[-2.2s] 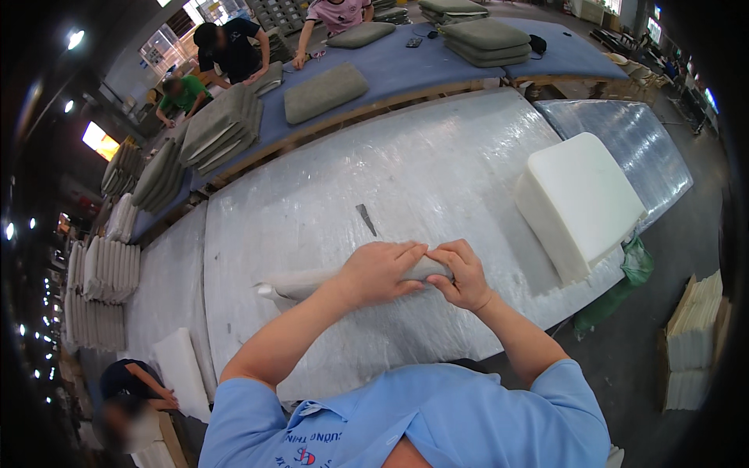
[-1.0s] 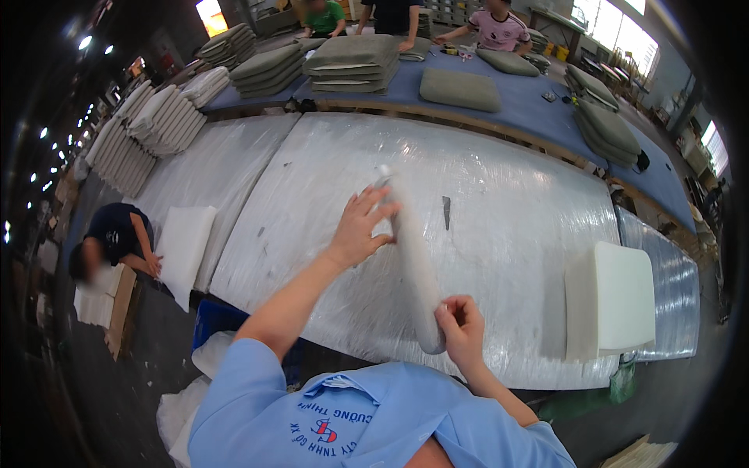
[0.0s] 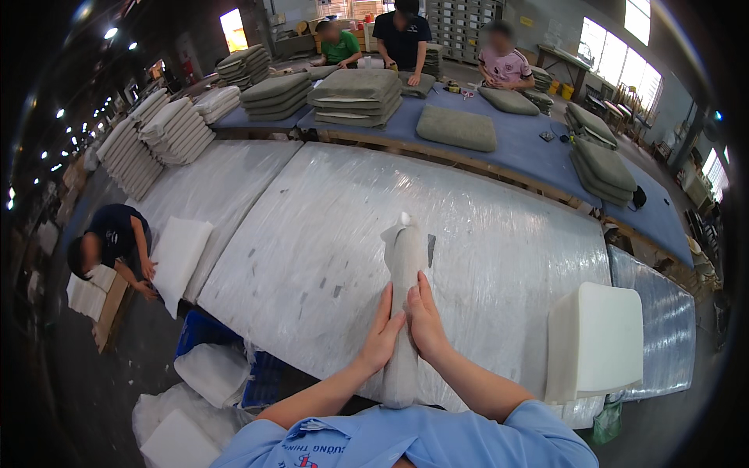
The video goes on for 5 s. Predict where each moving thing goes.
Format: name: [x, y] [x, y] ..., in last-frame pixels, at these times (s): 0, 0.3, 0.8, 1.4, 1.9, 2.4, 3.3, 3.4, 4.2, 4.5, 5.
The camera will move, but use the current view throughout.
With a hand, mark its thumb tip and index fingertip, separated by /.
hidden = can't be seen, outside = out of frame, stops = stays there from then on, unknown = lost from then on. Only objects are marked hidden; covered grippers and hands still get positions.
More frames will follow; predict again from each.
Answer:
left hand: [398, 312]/[388, 284] [393, 289]/[387, 268] [399, 287]/[393, 267] [395, 253]/[395, 241] [399, 278]/[397, 260] [410, 294]/[403, 273] [404, 339]/[394, 308] [401, 338]/[392, 308] [386, 331]/[391, 309] [395, 331]/[390, 304] unknown
right hand: [414, 289]/[418, 276] [405, 298]/[418, 276] [414, 298]/[423, 274] [423, 264]/[422, 249] [428, 277]/[427, 260] [428, 293]/[430, 270] [421, 340]/[426, 306] [420, 341]/[426, 306] [422, 337]/[425, 308] [419, 328]/[424, 298] [417, 300]/[421, 273]

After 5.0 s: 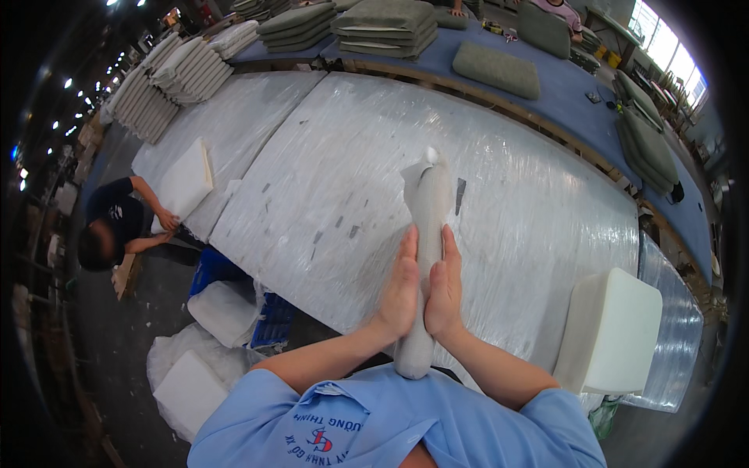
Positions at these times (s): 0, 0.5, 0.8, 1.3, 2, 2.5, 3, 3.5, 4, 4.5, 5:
light gray fabric-covered cushion: [427, 260] [423, 257] [425, 258] [428, 258] [442, 256] [442, 252] stops
right hand: [439, 260]/[448, 227] [447, 218]/[449, 198] [450, 215]/[451, 194] [458, 179]/[455, 167] [480, 153]/[470, 146] [473, 150]/[468, 157] [477, 155]/[471, 160] [479, 149]/[478, 167] [470, 169]/[473, 167] [476, 172]/[474, 166] [472, 156]/[471, 158]

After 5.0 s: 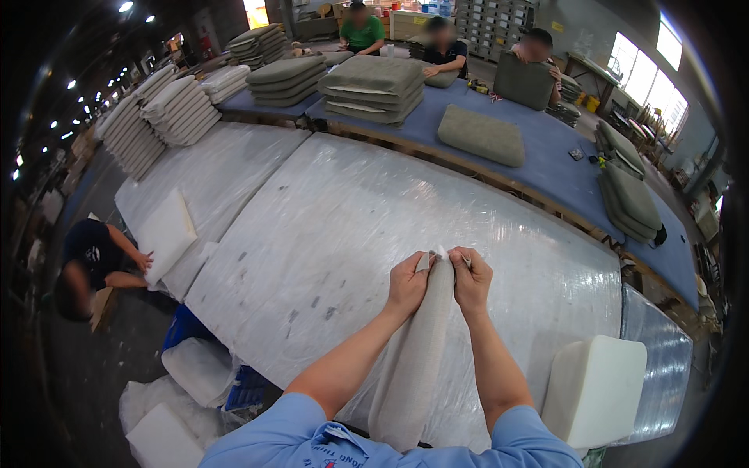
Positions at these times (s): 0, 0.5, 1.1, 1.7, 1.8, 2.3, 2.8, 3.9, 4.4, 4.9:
light gray fabric-covered cushion: [419, 347] [420, 342] [422, 345] [417, 341] [413, 345] [413, 348] [416, 345] [401, 346] [418, 349] [415, 351]
left hand: [433, 257]/[435, 259] [429, 239]/[427, 260] [442, 255]/[447, 271] [432, 237]/[437, 259] [427, 239]/[432, 261] [448, 264]/[438, 263] [443, 247]/[441, 262] [418, 238]/[423, 251] [432, 240]/[437, 255] [430, 242]/[430, 260]
right hand: [452, 252]/[451, 253] [443, 241]/[441, 248] [458, 224]/[457, 247] [433, 219]/[444, 239] [424, 222]/[440, 244] [425, 210]/[437, 232] [393, 426]/[396, 404] [429, 280]/[438, 248] [461, 221]/[461, 211] [452, 322]/[456, 284]

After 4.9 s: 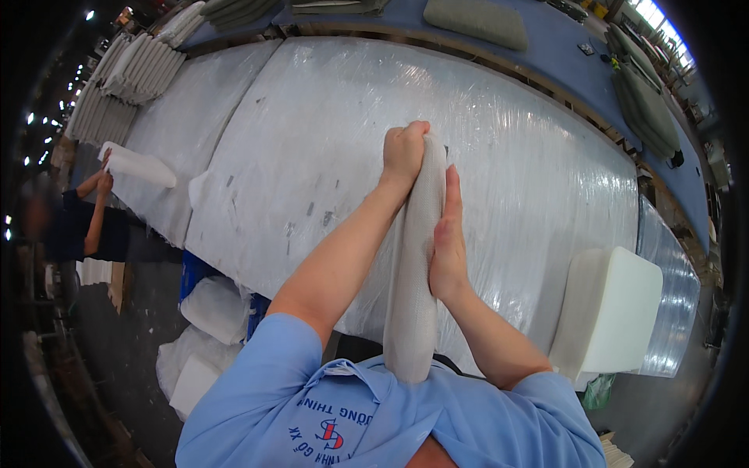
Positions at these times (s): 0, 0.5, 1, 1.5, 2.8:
light gray fabric-covered cushion: [417, 255] [417, 256] [413, 243] [410, 243] [352, 263]
left hand: [423, 123]/[426, 145] [421, 121]/[417, 144] [399, 128]/[399, 127] [400, 286]/[387, 240] [326, 328]/[297, 299]
right hand: [456, 219]/[459, 171] [429, 315]/[455, 243] [411, 281]/[443, 223] [422, 278]/[433, 234] [435, 267]/[437, 276]

